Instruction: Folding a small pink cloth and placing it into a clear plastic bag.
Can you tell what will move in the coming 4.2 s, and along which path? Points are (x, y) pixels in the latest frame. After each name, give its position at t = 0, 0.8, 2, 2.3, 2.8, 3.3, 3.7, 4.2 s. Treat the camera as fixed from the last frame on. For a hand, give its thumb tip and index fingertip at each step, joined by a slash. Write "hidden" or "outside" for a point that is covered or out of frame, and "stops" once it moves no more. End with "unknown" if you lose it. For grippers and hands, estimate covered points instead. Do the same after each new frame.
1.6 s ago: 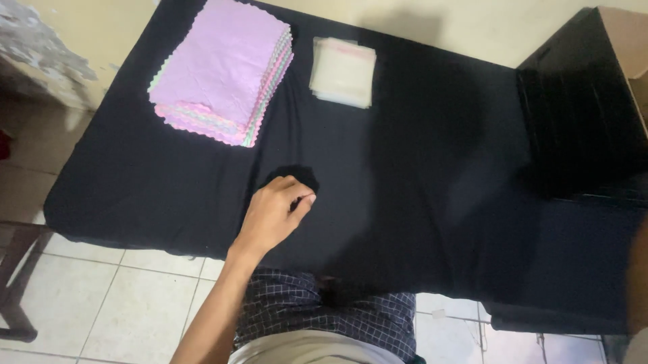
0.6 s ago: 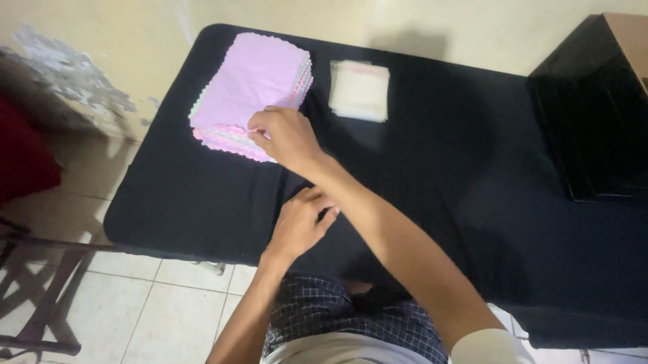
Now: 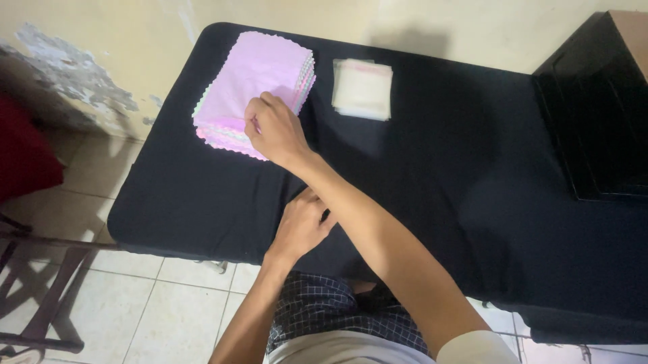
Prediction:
pink and lilac scalloped cloth: (254, 81) (276, 110) (405, 178) (395, 180) (383, 189) stops
left hand: (339, 209)/(336, 215) (265, 154)/(264, 149) (321, 204)/(302, 215) (299, 148)/(296, 171) (336, 146)/(331, 153) (362, 166)/(365, 160) (372, 188)/(366, 159) (374, 188)/(367, 160)
right hand: (249, 123)/(252, 124) (305, 151)/(305, 149) (487, 118)/(475, 128) (492, 154)/(480, 156) (448, 177)/(448, 178) (410, 170)/(410, 158) (371, 182)/(373, 161) (371, 188)/(372, 162)

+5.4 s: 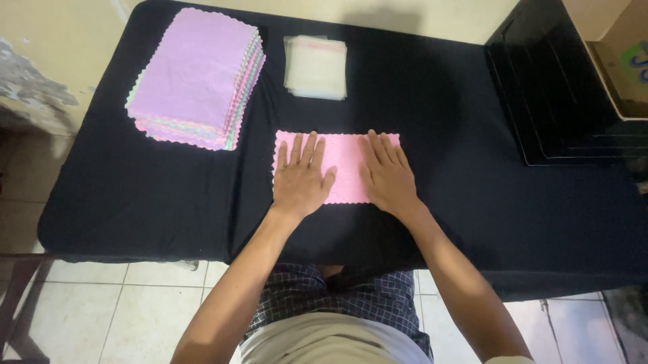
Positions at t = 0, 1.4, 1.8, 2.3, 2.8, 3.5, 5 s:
left hand: (336, 170)/(322, 142) (362, 166)/(344, 133) (411, 155)/(391, 136) (386, 158)/(362, 137) (374, 161)/(357, 136) (354, 158)/(339, 137) (324, 157)/(308, 135)
right hand: (363, 167)/(363, 143) (379, 164)/(383, 138) (377, 177)/(383, 140) (381, 165)/(384, 136) stops

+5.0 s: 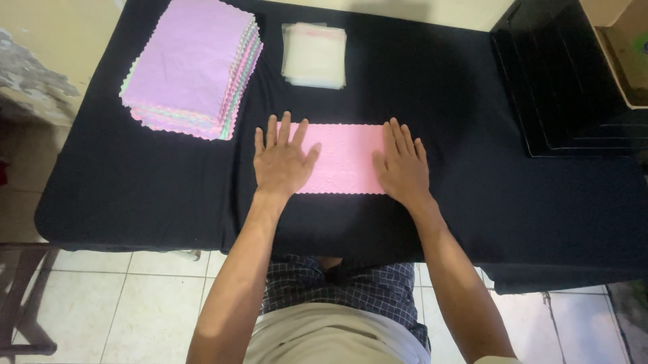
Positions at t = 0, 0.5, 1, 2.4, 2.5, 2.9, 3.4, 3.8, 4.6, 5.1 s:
left hand: (320, 146)/(304, 124) (310, 143)/(297, 121) (300, 144)/(295, 119) (307, 142)/(295, 121) (307, 142)/(295, 121) (308, 143)/(295, 122) (312, 142)/(296, 120) (379, 153)/(363, 124) (351, 154)/(335, 130) (336, 151)/(324, 129)
right hand: (377, 155)/(385, 128) (364, 143)/(378, 112) (290, 145)/(298, 124) (355, 154)/(362, 127) (359, 155)/(365, 127) (365, 154)/(375, 125) (368, 152)/(378, 125) (370, 157)/(376, 124) (369, 152)/(379, 126) (369, 152)/(379, 126)

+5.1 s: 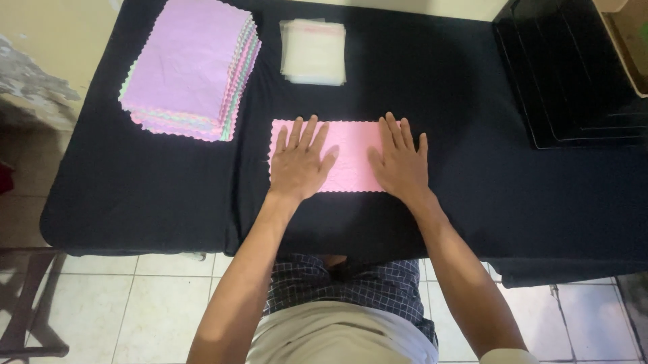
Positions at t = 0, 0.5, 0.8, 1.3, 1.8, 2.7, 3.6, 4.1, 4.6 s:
pink and lilac scalloped cloth: (337, 156) (337, 156) (337, 156) (337, 156) (338, 149) (331, 139) (332, 151) stops
left hand: (339, 150)/(325, 127) (333, 150)/(316, 126) (316, 144)/(300, 120) (296, 136)/(285, 123) (288, 117)/(291, 111) (275, 146)/(285, 138) (306, 161)/(312, 153) (313, 158)/(308, 128) (316, 154)/(308, 128)
right hand: (372, 149)/(381, 122) (371, 149)/(381, 122) (372, 148)/(381, 123) (374, 146)/(380, 122) (379, 127)/(380, 114) (387, 148)/(380, 149) (358, 159)/(352, 148) (299, 145)/(302, 124) (311, 147)/(312, 124)

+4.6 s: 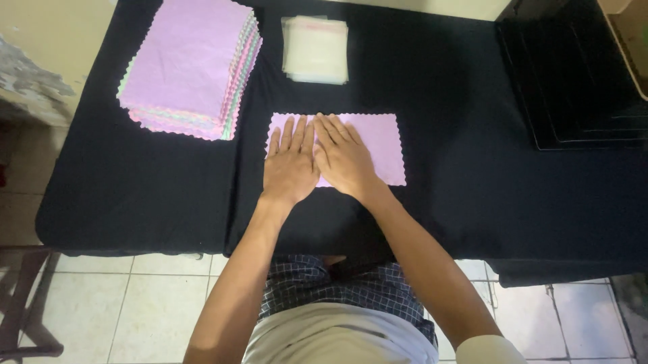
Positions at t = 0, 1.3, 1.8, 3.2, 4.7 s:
left hand: (319, 153)/(311, 126) (323, 153)/(311, 126) (323, 153)/(311, 126) (371, 138)/(346, 119) (321, 139)/(295, 116)
right hand: (314, 146)/(314, 122) (355, 143)/(353, 120) (364, 143)/(362, 118) stops

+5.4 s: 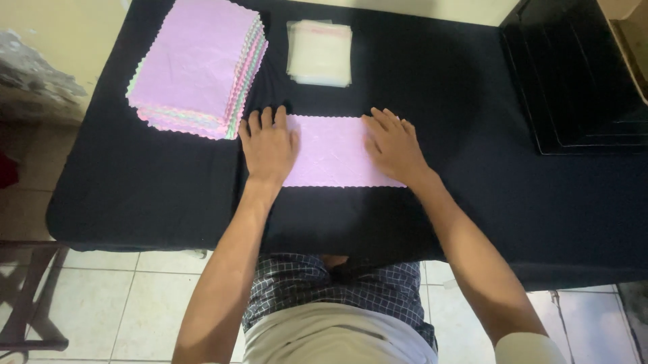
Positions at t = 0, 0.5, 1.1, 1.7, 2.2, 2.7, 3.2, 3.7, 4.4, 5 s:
pink and lilac scalloped cloth: (338, 152) (339, 151) (341, 109) (341, 96) (340, 145) (339, 146) (329, 151) (327, 148) stops
left hand: (294, 133)/(282, 111) (291, 128)/(289, 123) (279, 74)/(288, 74) (271, 63)/(281, 71) (281, 107)/(287, 107) (293, 108)/(296, 101) (337, 114)/(339, 109) (333, 113)/(331, 102) stops
right hand: (369, 140)/(363, 121) (373, 130)/(374, 122) (395, 74)/(388, 74) (405, 68)/(395, 67) (399, 117)/(397, 104) (383, 115)/(377, 90) (346, 123)/(343, 100) (354, 175)/(356, 175) (349, 181)/(356, 185) (339, 177)/(341, 179)

